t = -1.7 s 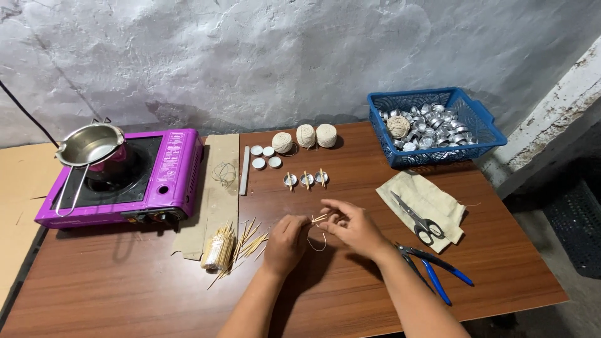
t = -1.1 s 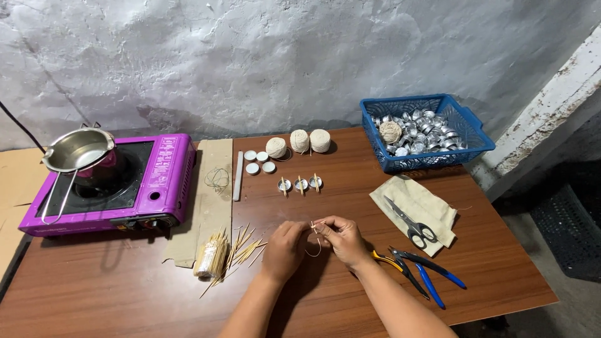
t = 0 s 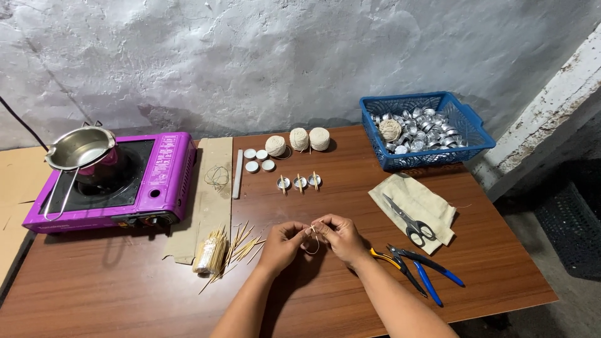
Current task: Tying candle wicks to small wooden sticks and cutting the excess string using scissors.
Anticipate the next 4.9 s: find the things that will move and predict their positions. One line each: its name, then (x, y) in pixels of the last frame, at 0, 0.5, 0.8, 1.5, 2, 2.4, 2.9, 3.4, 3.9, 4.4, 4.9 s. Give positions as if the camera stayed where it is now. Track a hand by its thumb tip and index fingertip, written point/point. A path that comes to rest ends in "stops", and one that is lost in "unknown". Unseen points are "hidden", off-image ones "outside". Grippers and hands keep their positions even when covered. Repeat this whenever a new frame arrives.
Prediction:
left hand: (312, 230)/(315, 230) (306, 227)/(308, 226) (305, 228)/(308, 227) (307, 238)/(307, 234) (302, 244)/(307, 239) (308, 237)/(311, 232) (310, 232)/(311, 230) (309, 229)/(312, 230) (308, 228)/(312, 229) stops

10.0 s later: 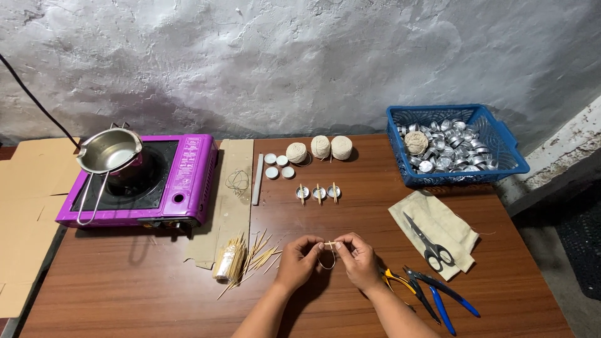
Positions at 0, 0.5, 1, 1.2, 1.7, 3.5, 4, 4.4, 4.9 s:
small wooden sticks with wick string: (330, 244) (331, 245) (330, 245) (331, 246) (331, 248) (321, 240) (323, 240) (321, 239) (296, 226)
coil of thin wire: hidden hidden hidden hidden hidden hidden (583, 330) (436, 278) (316, 236)
left hand: (322, 246)/(325, 244) (327, 250)/(327, 245) (325, 250)/(325, 246) (326, 250)/(325, 247) (326, 251)/(326, 250) (320, 240)/(321, 245) (320, 242)/(322, 246) (319, 240)/(320, 246) (297, 229)/(298, 236)

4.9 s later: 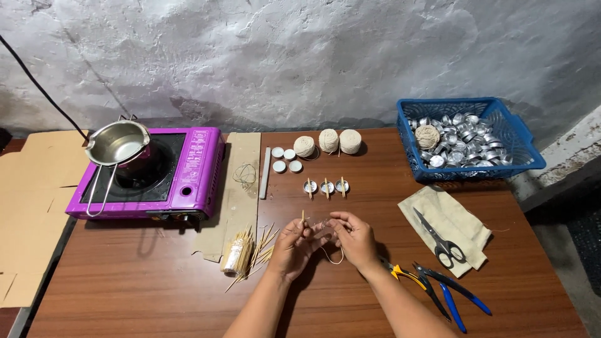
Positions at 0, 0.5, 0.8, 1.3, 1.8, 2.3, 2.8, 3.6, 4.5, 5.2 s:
small wooden sticks with wick string: (303, 221) (307, 219) (309, 220) (286, 210) (279, 208) (304, 219) (310, 224) (308, 225) (312, 223) (314, 222)
coil of thin wire: (324, 231) (326, 233) (333, 234) (332, 241) (328, 251) (334, 267) (334, 273) (337, 272) (317, 273) (317, 277)
left hand: (305, 224)/(305, 230) (307, 221)/(309, 223) (307, 222)/(310, 224) (287, 213)/(291, 213) (279, 212)/(284, 211) (303, 221)/(307, 223) (310, 224)/(314, 227) stops
right hand: (333, 223)/(331, 215) (339, 226)/(337, 223) (340, 225)/(338, 223) (334, 229)/(331, 226) (326, 240)/(322, 240) (324, 239)/(321, 232) (318, 240)/(323, 238) (320, 235)/(319, 238) (337, 236)/(335, 237) (338, 226)/(336, 229)

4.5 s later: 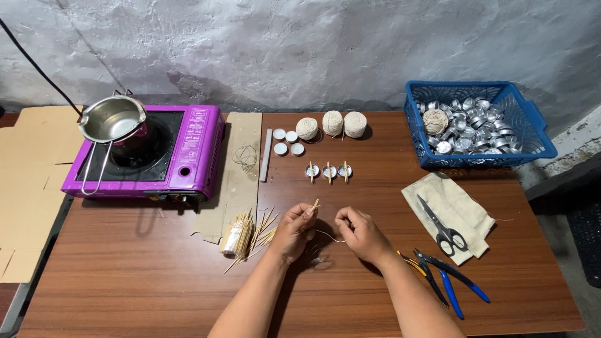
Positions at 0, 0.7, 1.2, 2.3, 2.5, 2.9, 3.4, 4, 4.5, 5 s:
small wooden sticks with wick string: (314, 207) (316, 207) (322, 210) (333, 221) (334, 221) (333, 220) (332, 218) (330, 218) stops
coil of thin wire: (317, 257) (318, 261) (320, 259) (354, 263) (357, 270) (356, 268) (356, 269) (354, 270) (347, 261) (349, 264)
left hand: (313, 210)/(314, 213) (315, 211)/(317, 214) (322, 211)/(323, 215) (327, 223)/(326, 225) (327, 223)/(326, 226) (326, 223)/(325, 225) (326, 221)/(326, 223) stops
right hand: (339, 221)/(338, 222) (341, 211)/(338, 214) (335, 215)/(338, 208) (340, 208)/(337, 206) (342, 207)/(338, 202) (343, 208)/(341, 204) (339, 215)/(334, 208) (326, 229)/(328, 209) (326, 224)/(324, 212) (326, 222)/(325, 213)

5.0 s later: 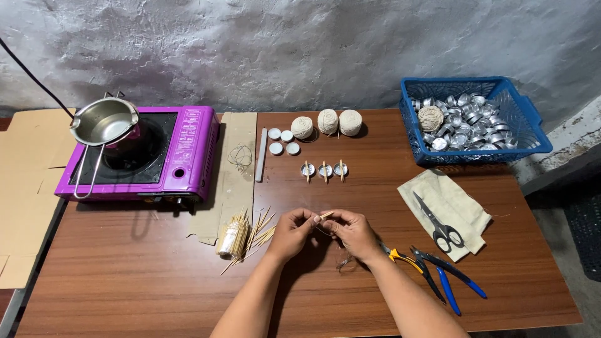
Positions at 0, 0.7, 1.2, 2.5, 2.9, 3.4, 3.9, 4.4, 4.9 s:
right hand: (322, 221)/(321, 213) (322, 221)/(321, 212) (321, 220)/(319, 214) (324, 221)/(321, 219) (327, 222)/(326, 225) (328, 221)/(324, 220) (326, 222)/(323, 222) (331, 223)/(330, 225) (333, 221)/(331, 222)

